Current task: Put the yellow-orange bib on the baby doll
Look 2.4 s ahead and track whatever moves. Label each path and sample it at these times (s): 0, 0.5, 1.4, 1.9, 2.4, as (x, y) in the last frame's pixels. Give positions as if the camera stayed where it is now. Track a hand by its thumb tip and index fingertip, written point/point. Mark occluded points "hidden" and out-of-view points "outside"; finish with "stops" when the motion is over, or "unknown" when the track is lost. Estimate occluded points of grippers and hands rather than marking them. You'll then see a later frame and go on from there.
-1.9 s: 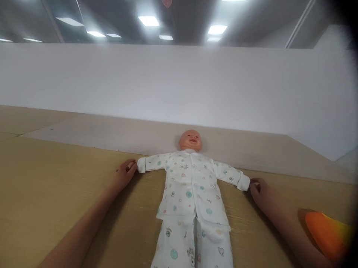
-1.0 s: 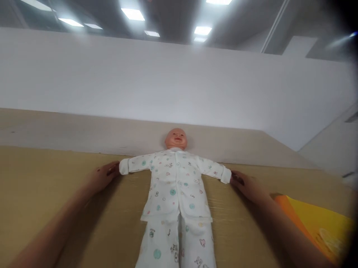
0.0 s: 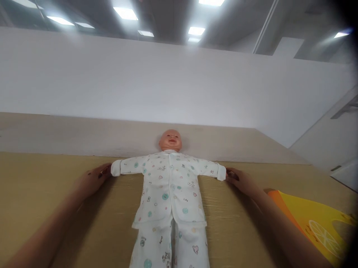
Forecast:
left hand: (111, 170)/(113, 164) (113, 172)/(104, 162) (147, 185)/(151, 185) unknown
right hand: (227, 177)/(224, 170) (227, 177)/(227, 168) (197, 187)/(192, 184) unknown

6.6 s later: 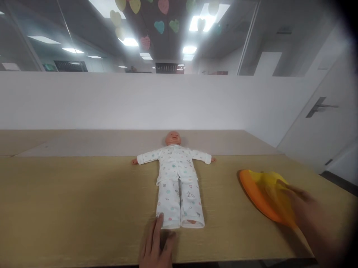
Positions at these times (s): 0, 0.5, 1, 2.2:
yellow-orange silicone bib: hidden (197, 152) (174, 149) (177, 154)
left hand: (162, 245)/(173, 236) (154, 156)/(159, 163) (149, 140)/(154, 142) (163, 140)/(167, 137)

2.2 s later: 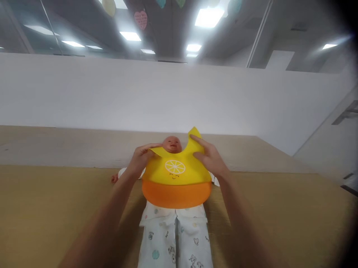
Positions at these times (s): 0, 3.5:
left hand: (156, 151)/(162, 147) (158, 142)/(165, 143)

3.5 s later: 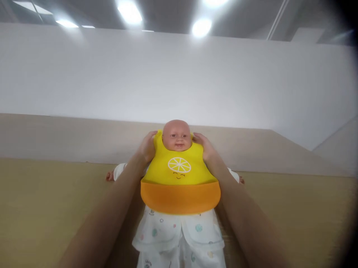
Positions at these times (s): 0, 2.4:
yellow-orange silicone bib: (180, 176) (181, 191)
baby doll in white pajamas: (180, 219) (180, 158)
left hand: (160, 133)/(168, 134) (168, 143)/(169, 135)

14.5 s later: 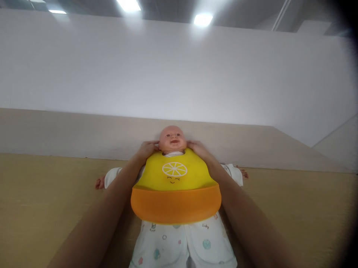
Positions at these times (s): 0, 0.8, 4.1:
yellow-orange silicone bib: (176, 184) (173, 181) (175, 175)
left hand: (160, 150)/(164, 143) (156, 149)/(157, 147) unknown
right hand: (183, 145)/(179, 146) (194, 150)/(193, 152) (213, 192)/(209, 189)

